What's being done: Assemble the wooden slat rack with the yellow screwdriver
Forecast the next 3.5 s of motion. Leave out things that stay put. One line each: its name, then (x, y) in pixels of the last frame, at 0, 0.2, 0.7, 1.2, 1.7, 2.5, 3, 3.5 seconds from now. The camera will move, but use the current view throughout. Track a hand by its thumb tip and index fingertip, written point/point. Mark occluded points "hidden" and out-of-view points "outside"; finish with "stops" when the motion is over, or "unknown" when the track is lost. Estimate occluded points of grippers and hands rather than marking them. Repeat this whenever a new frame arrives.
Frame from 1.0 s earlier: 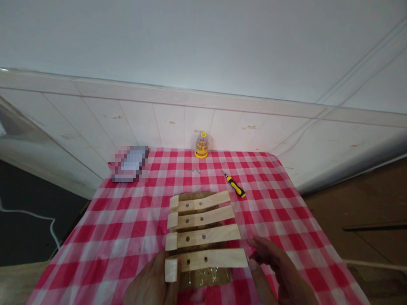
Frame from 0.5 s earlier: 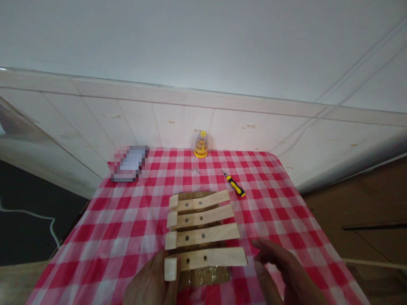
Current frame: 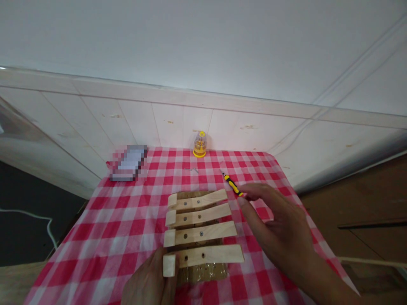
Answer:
right hand: (245, 197)/(238, 191) (239, 203)/(233, 197) (255, 240)/(248, 231) (269, 245)/(261, 236) (248, 198)/(241, 191) (190, 170)/(193, 163) unknown

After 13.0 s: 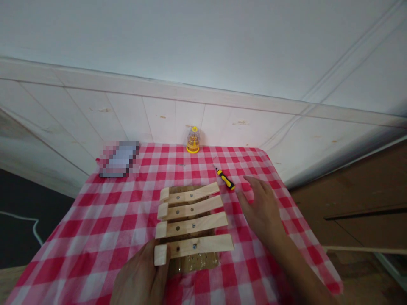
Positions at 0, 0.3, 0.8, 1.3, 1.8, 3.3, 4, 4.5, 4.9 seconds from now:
yellow and black screwdriver: (225, 179) (226, 179) (251, 207) (297, 285) (217, 248) (207, 241) (200, 234) (206, 250) (203, 239)
left hand: (164, 243)/(168, 246) (164, 242)/(170, 245) (163, 240)/(168, 241) (165, 265)/(158, 282) (192, 245)/(191, 230) (188, 236)/(191, 233) (188, 236)/(193, 230) (188, 231)/(194, 234) (188, 233)/(196, 234)
right hand: (238, 188)/(240, 178) (226, 181)/(226, 181) (247, 205)/(249, 200) (286, 283)/(286, 255) (213, 252)/(215, 222) (202, 244)/(202, 232) (194, 240)/(186, 219) (210, 244)/(203, 235) (204, 237)/(199, 219)

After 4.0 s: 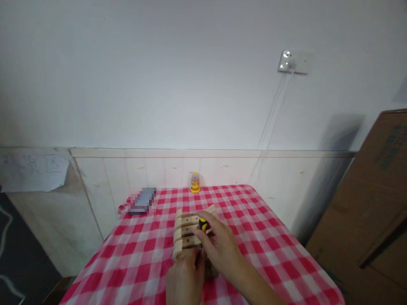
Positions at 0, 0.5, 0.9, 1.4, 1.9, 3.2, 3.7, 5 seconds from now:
yellow and black screwdriver: (203, 227) (206, 230) (205, 229) (204, 227) (204, 229) (195, 238) (202, 225) (194, 235)
right hand: (199, 230)/(194, 214) (209, 231)/(203, 212) (205, 228)/(201, 213) (202, 229)/(197, 216) (204, 228)/(199, 214) (196, 255)/(185, 226) (205, 224)/(198, 211) (183, 264)/(180, 225)

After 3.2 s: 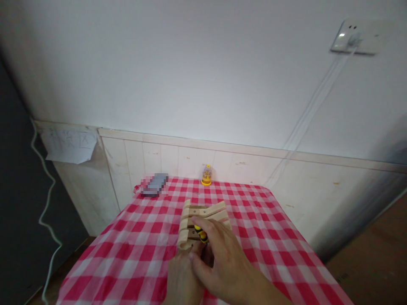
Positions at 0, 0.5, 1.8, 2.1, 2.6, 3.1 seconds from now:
yellow and black screwdriver: (201, 234) (210, 222) (200, 230) (201, 234) (208, 227) (212, 225)
right hand: (200, 251)/(192, 220) (213, 221)/(208, 206) (186, 257)/(187, 217) (195, 257)/(187, 217) (215, 227)/(203, 209) (214, 224)/(209, 207)

